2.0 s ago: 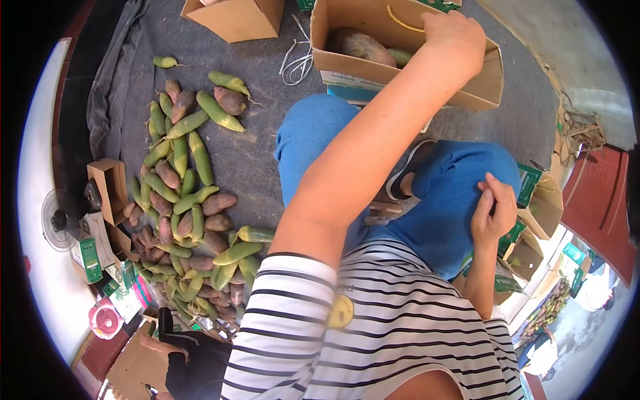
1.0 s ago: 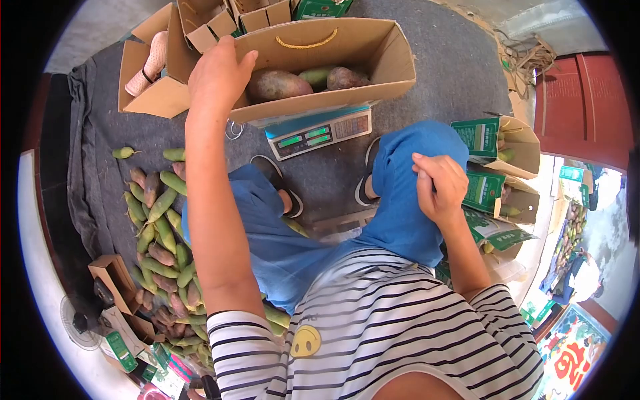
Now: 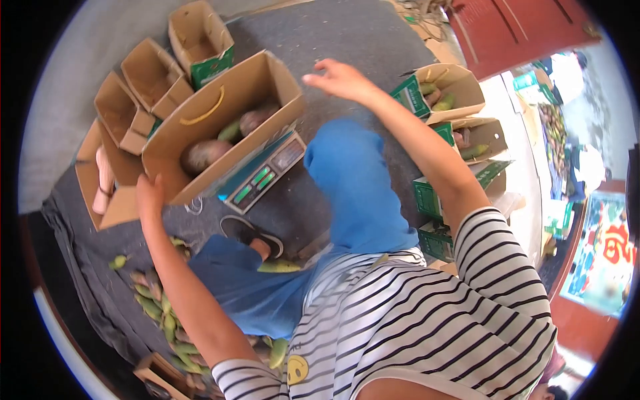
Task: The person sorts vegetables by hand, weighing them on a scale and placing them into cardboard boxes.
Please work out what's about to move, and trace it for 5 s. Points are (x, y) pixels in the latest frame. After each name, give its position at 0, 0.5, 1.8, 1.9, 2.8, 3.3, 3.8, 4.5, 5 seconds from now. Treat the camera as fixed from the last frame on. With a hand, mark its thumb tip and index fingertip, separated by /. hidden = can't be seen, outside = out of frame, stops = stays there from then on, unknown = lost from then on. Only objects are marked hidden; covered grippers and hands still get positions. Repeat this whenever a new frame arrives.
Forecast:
cardboard box filled with radishes: (225, 128) (222, 130) (300, 69) (331, 58) (400, 59) (393, 55) stops
green cardboard box with yellow handles: (202, 42) (202, 42) (202, 42) (202, 42) (202, 42) (198, 42) (208, 31) (225, 126) (213, 129)
left hand: (159, 175)/(150, 183) (164, 181)/(160, 188) (258, 92)/(259, 97) (297, 77)/(297, 84) (274, 165)/(267, 164) (251, 179)/(249, 173) (245, 177)/(242, 165) (208, 170)/(210, 165) (210, 174)/(202, 161)
right hand: (307, 79)/(317, 70) (282, 79)/(296, 83) (376, 28)/(380, 28) (402, 22)/(407, 23) (381, 59)/(385, 55) (209, 69)/(204, 56) (241, 17)/(245, 10) (295, 96)/(283, 90) (235, 153)/(230, 146)

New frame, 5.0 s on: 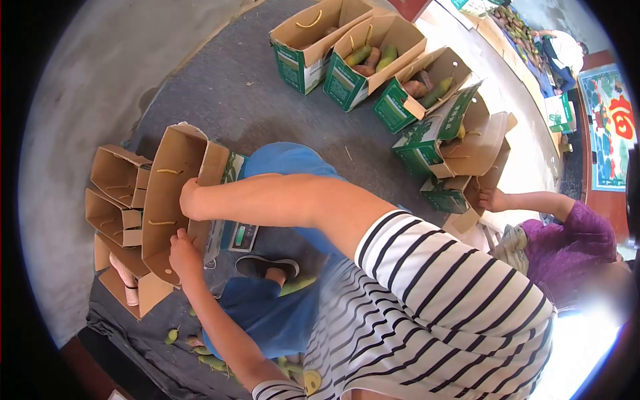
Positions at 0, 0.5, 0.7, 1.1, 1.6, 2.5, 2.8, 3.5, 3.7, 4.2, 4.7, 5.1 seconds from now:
green cardboard box with yellow handles: (182, 200) (181, 197) (172, 203) (171, 214) (178, 212) (180, 209) (179, 210) (176, 205) (178, 204) (177, 211) stops
purple radish: hidden hidden hidden hidden hidden (286, 306) (283, 309) (244, 314) (181, 336) (193, 224) stops
left hand: (193, 241)/(182, 234) (185, 221)/(170, 211) (172, 222)/(155, 214) (173, 188)/(166, 189) (182, 150)/(172, 150) (266, 285)/(261, 293) (281, 293)/(270, 295) (236, 316)/(231, 324) (182, 335)/(172, 355) (179, 219)/(156, 216) (276, 292)/(272, 299) (298, 277)/(295, 287)
right hand: (205, 214)/(199, 209) (200, 214)/(198, 216) (196, 214)/(199, 209) (195, 212)/(186, 215) (198, 209)/(189, 211) (193, 213)/(187, 213) (193, 214)/(188, 214) (195, 209)/(191, 208) (198, 208)/(193, 209) (200, 218)/(196, 219) stops

